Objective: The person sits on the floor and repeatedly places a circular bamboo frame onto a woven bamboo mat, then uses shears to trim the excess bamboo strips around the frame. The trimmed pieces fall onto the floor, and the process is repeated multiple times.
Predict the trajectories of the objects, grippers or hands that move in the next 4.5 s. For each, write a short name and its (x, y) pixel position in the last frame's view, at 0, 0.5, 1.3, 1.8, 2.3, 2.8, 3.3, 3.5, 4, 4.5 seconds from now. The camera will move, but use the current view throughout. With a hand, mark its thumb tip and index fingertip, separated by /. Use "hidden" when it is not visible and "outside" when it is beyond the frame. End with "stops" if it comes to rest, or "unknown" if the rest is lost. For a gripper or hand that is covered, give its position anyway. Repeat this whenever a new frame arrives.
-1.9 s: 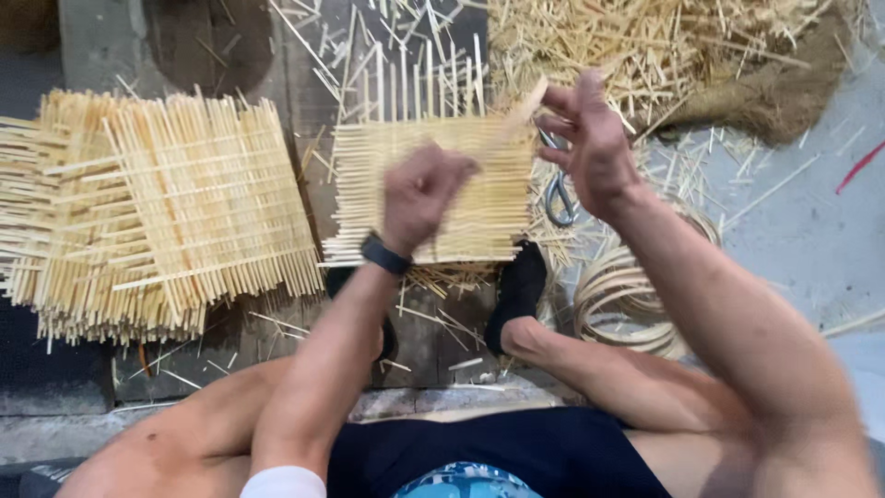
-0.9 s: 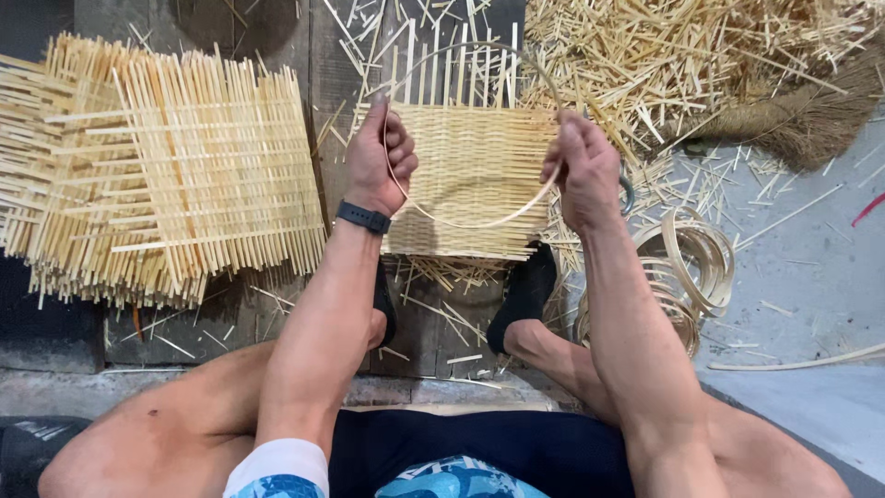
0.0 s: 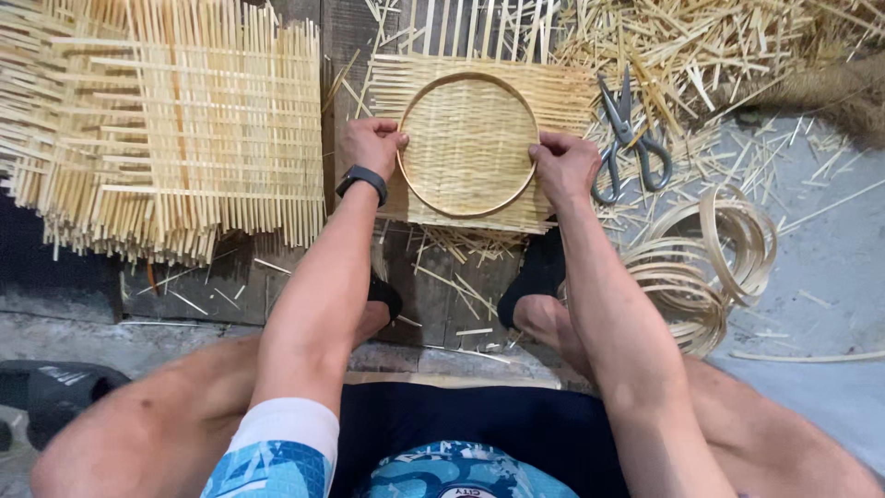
thin bamboo hoop: (467, 144) (468, 149) (471, 159) (485, 147) (473, 158) (469, 168) (467, 172) (473, 165) (497, 129) (455, 156)
woven bamboo mat: (473, 142) (473, 142) (473, 142) (488, 139) (473, 163) (468, 172) (467, 175) (473, 166) (494, 125) (452, 158)
round wooden mold with handle: hidden hidden hidden hidden hidden hidden hidden hidden (492, 112) (457, 148)
large metal shears: (625, 137) (625, 137) (625, 137) (625, 137) (625, 137) (625, 137) (625, 137) (625, 137) (625, 137) (599, 173)
left hand: (402, 137)/(395, 129) (401, 142)/(397, 133) (414, 124)/(409, 114) (474, 73)/(475, 67) (469, 84)/(461, 94) (470, 89)/(457, 103) (451, 88)/(437, 114) (459, 84)/(450, 98) (460, 173)/(475, 150) (489, 144)/(435, 115)
right hand: (534, 146)/(538, 134) (537, 145)/(543, 136) (508, 171)/(529, 131) (446, 209)/(444, 154) (489, 87)/(491, 100) (509, 94)/(509, 126) (509, 101)/(509, 136) (547, 98)/(547, 107) (639, 175)/(656, 167) (585, 219)/(592, 213)

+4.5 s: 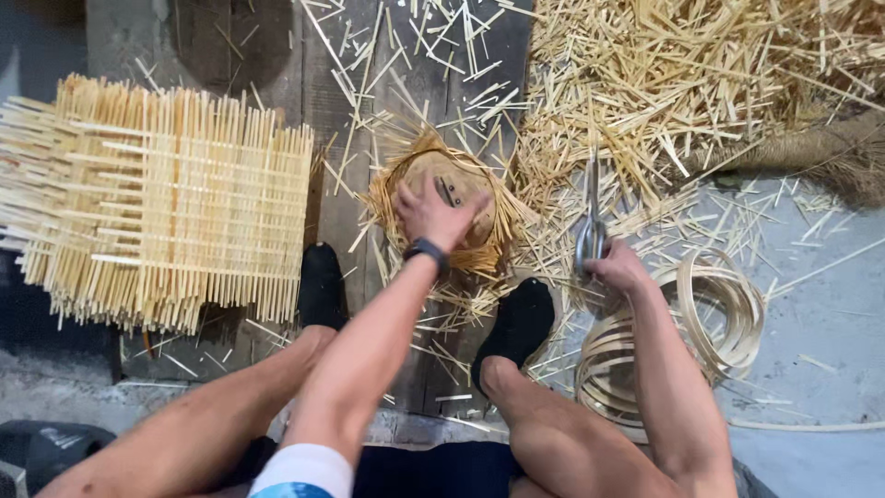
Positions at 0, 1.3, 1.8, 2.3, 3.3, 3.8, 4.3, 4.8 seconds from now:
thin bamboo hoop: (442, 205) (459, 218) (460, 226) (449, 228) (438, 215) (448, 218) stops
woven bamboo mat: (442, 205) (459, 217) (459, 226) (447, 224) (437, 212) (447, 215) (448, 222) (453, 220)
round wooden mold with handle: (445, 196) (466, 219) (464, 229) (453, 230) (445, 220) (453, 221) stops
large metal shears: (592, 221) (538, 208) (525, 199) (526, 203) (531, 205) (534, 205) (525, 200) (524, 204)
left hand: (475, 194)/(425, 165) (472, 247)/(463, 175) (457, 255)/(481, 192) (472, 245)/(476, 212) (468, 235)/(407, 189) (465, 246)/(411, 179) (451, 264)/(429, 173) (472, 247)/(421, 186)
right hand: (582, 264)/(591, 258) (546, 219)/(576, 210) (547, 205)/(565, 203) (540, 220)/(565, 197) (547, 221)/(568, 215) (545, 215)/(561, 212) (534, 202)/(551, 189) (546, 218)/(568, 199)

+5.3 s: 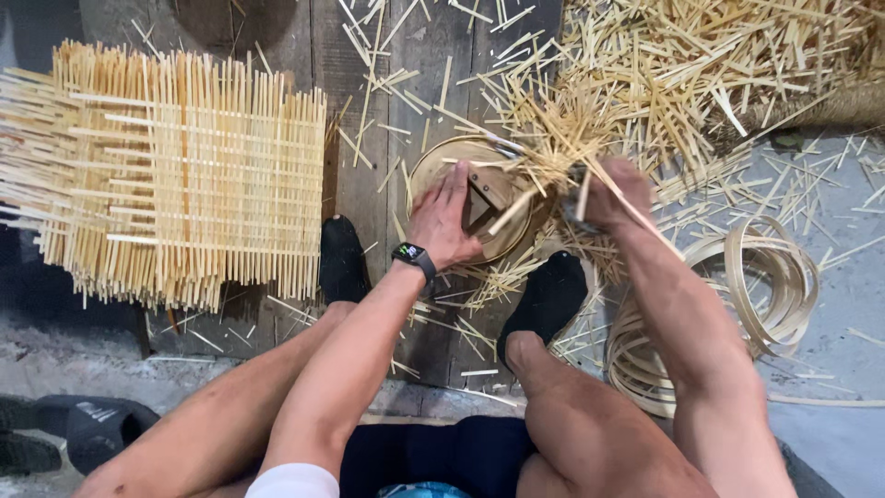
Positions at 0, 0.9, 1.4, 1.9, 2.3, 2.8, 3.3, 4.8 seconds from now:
thin bamboo hoop: (474, 202) (467, 206) (466, 213) (462, 212) (471, 214) (484, 223) (489, 222) (488, 192)
woven bamboo mat: (474, 202) (467, 206) (466, 213) (462, 212) (471, 214) (484, 223) (489, 222) (488, 192)
round wooden mold with handle: (480, 202) (474, 207) (471, 214) (468, 210) (472, 217) (486, 227) (486, 227) (489, 191)
large metal shears: (570, 183) (669, 131) (630, 217) (615, 157) (561, 181) (623, 166) stops
left hand: (478, 240)/(459, 158) (468, 224)/(469, 157) (470, 242)/(471, 184) (493, 224)/(459, 169) (502, 242)/(500, 191) (480, 166)/(473, 161) (454, 156)/(453, 151) (460, 233)/(458, 224)
right hand: (570, 184)/(587, 180) (638, 146)/(649, 165) (634, 233)/(649, 234) (612, 180)/(640, 182) (570, 203)/(593, 200) (549, 205)/(557, 195) (543, 205)/(548, 202) (529, 229)/(525, 233)

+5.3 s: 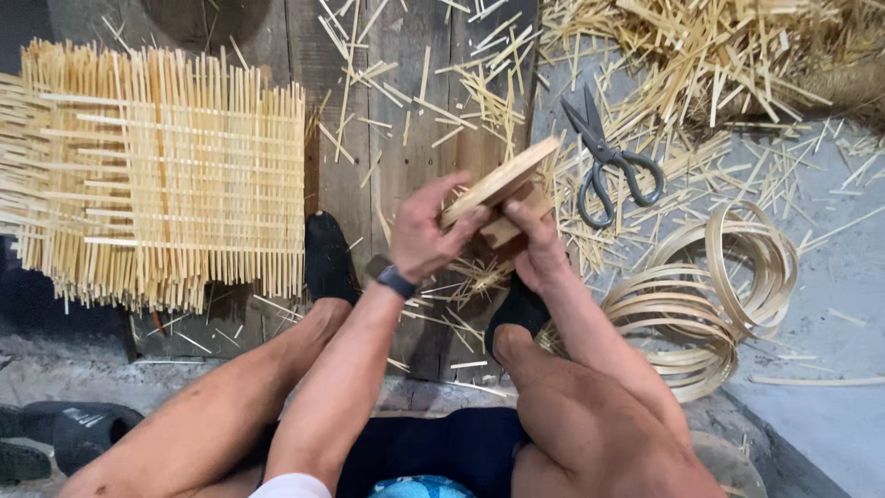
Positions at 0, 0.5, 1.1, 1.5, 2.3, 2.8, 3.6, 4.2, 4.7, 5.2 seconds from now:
thin bamboo hoop: (498, 181) (455, 169) outside hidden hidden hidden hidden hidden hidden hidden
woven bamboo mat: (498, 181) (455, 169) outside hidden hidden hidden hidden hidden hidden hidden
round wooden mold with handle: (509, 202) (509, 207) (543, 216) (479, 179) hidden hidden hidden hidden hidden hidden
woven bamboo mat: (214, 173) (214, 173) (214, 173) (214, 173) (430, 109) (454, 154) (462, 147) (469, 153) stops
thin bamboo hoop: hidden hidden hidden hidden hidden hidden (771, 249) (788, 273) (520, 200) (493, 164)
left hand: (476, 211)/(468, 176) (412, 147)/(425, 152) (356, 91)/(363, 93) (438, 164)/(435, 165) (414, 206)/(441, 178) (431, 194)/(390, 151) (456, 235)/(480, 174) (577, 216)/(579, 144) (391, 107)/(420, 130) (377, 96)/(387, 134)
right hand: (513, 202)/(505, 184) (543, 221)/(526, 192) (581, 235)/(557, 209) (550, 184)/(511, 172) (576, 157)/(539, 153) (522, 179)/(529, 164) (727, 241)/(754, 234) (820, 272)/(816, 255) (700, 107)/(647, 141) (641, 93)/(612, 148)

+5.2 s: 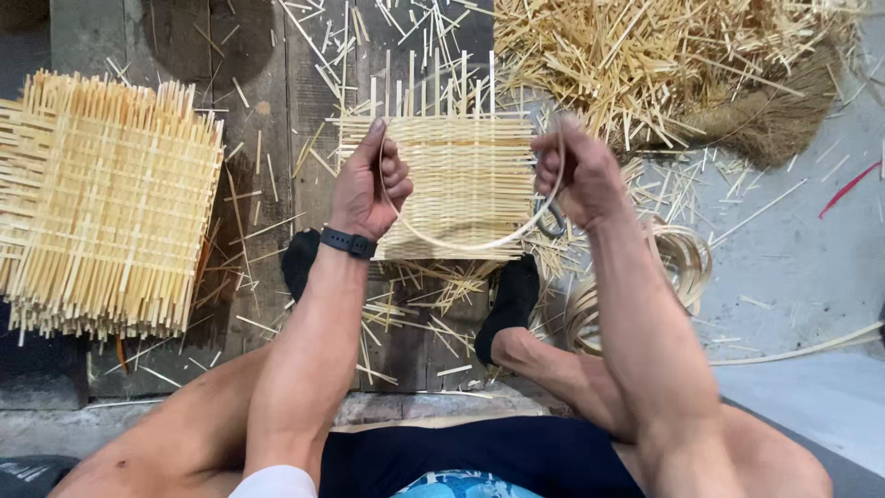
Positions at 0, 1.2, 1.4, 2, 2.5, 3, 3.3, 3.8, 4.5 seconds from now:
woven bamboo mat: (449, 187) (449, 187) (449, 187) (449, 187) (441, 174) (433, 172) (439, 181) (436, 194) (445, 193)
thin bamboo hoop: (472, 173) (438, 187) (437, 185) (440, 188) (447, 184) (437, 185) (441, 186) (436, 199) (444, 196)
left hand: (381, 124)/(387, 153) (378, 188)/(372, 180) (378, 188)/(370, 181) (380, 194)/(374, 186) (431, 127)/(427, 115) (429, 126)/(424, 131) (426, 126)/(423, 139) (427, 133)/(417, 149) (431, 138)/(416, 145)
right hand: (569, 118)/(555, 157) (496, 176)/(501, 170) (496, 176)/(501, 170) (499, 178)/(502, 174) (408, 248)/(415, 195) (434, 174)/(434, 149) (446, 125)/(445, 126) (463, 132)/(468, 159) (515, 131)/(505, 137)

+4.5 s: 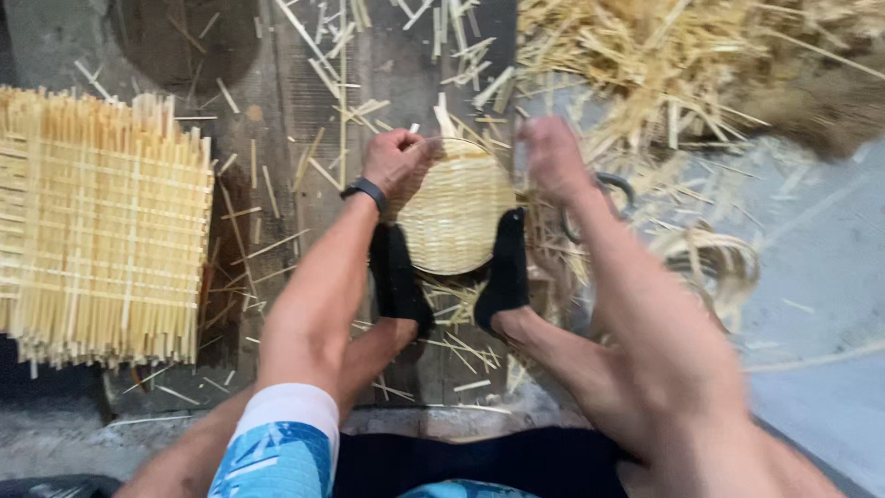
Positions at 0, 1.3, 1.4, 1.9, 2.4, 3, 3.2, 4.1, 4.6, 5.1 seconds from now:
large metal shears: (597, 194) (555, 223) (546, 218) (493, 223) (518, 226) (518, 206) (519, 210) (520, 200) (505, 193) (512, 192)
woven bamboo mat: (454, 205) (417, 209) (422, 215) (427, 225) (439, 226) (439, 234) (441, 238) (436, 235) (434, 229) (436, 227)
thin bamboo hoop: (454, 205) (414, 211) (422, 215) (426, 227) (439, 226) (439, 234) (441, 238) (436, 235) stops
left hand: (436, 143)/(421, 148) (441, 234)/(387, 176) (442, 247)/(403, 176) (434, 260)/(422, 187) (464, 253)/(435, 184) (444, 266)/(456, 195) (441, 263)/(461, 198) (442, 264)/(446, 203) (454, 260)/(418, 192) (436, 273)/(445, 194)
right hand: (531, 132)/(519, 137) (547, 253)/(562, 250) (533, 247)/(545, 244) (486, 246)/(505, 255) (525, 242)/(550, 236) (528, 220)/(549, 206) (533, 216)/(545, 207) (541, 204)/(544, 195) (545, 204)/(550, 197) (541, 211)/(541, 195)

